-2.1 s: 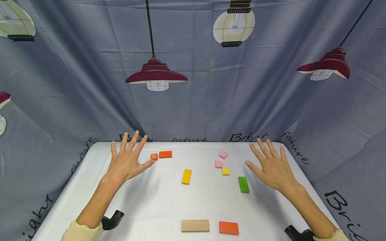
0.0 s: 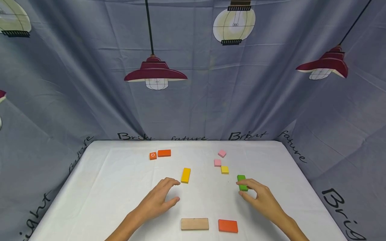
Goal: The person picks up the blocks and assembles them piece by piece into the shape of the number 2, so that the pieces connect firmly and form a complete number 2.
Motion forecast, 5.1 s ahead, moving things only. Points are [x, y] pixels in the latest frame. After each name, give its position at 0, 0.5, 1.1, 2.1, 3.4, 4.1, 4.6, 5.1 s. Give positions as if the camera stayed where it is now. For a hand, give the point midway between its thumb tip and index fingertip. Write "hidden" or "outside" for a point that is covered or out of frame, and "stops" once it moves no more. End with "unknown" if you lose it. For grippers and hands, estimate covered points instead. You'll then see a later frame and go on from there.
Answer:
long natural wood block: [195, 224] [195, 224] [196, 224] [201, 214] stops
wide red-orange rectangular block: [228, 226] [228, 226] [228, 226] [228, 226] [222, 214] stops
left hand: [182, 193] [194, 214] [199, 226] [205, 216] [205, 216] [205, 216] [205, 216] [197, 192]
right hand: [242, 190] [236, 208] [232, 228] [233, 231] [225, 218] [217, 217] stops

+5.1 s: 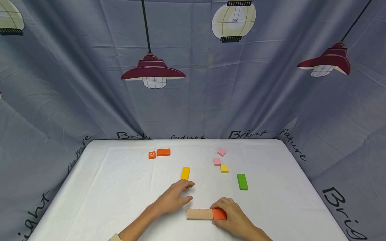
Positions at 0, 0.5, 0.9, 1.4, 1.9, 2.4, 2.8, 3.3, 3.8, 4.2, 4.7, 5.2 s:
yellow rectangular block: [185, 174] [185, 174] [185, 175] [186, 175] [188, 180] [194, 189] [196, 195] [197, 199] stops
left hand: [197, 192] [188, 175] [189, 175] [189, 175] [191, 180] [197, 189] [200, 196] [201, 199] [201, 200] unknown

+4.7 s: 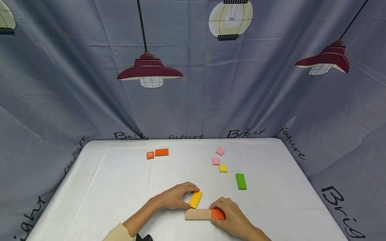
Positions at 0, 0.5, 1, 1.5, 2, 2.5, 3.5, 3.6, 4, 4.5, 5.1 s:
green rectangular block: [241, 181] [241, 181] [241, 181] [241, 181] [241, 181] [241, 181] [241, 181] [241, 181] [242, 182] [239, 184] [224, 183]
left hand: [200, 201] [199, 199] [200, 206] [200, 213] [198, 213] [199, 213] [199, 213] [199, 214] [200, 214] stops
right hand: [214, 218] [214, 218] [214, 217] [214, 217] [214, 216] [233, 194] [247, 182] [247, 182] [247, 184] [243, 185] [230, 185]

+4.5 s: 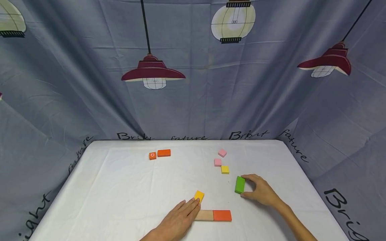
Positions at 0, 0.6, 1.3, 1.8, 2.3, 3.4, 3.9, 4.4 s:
green rectangular block: [240, 185] [226, 184] [211, 185] [206, 186] stops
right hand: [245, 187] [231, 186] [215, 187] [211, 188] stops

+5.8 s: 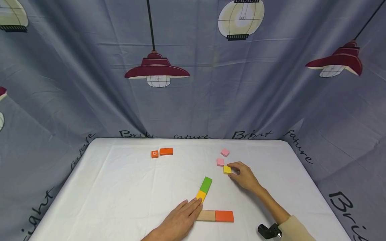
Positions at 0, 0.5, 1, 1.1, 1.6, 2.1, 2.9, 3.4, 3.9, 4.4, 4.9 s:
small yellow square block: [227, 169] [219, 172] [212, 173] stops
right hand: [232, 171] [224, 173] [217, 174] [216, 175] [214, 175] [214, 175] [218, 174] [227, 165] [226, 163] [225, 164] [219, 165]

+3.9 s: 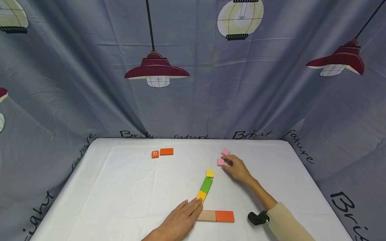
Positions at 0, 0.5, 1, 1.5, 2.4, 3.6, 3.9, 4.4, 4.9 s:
small pink square block: [221, 162] [220, 163] [214, 164] [211, 165] stops
small pink square block: [226, 152] [226, 152] [226, 152] [226, 152] [226, 152] [226, 152] [226, 152] [225, 152] [216, 153]
right hand: [226, 163] [225, 164] [219, 165] [215, 166] [215, 167] [223, 157] [230, 153] [230, 153] [221, 153]

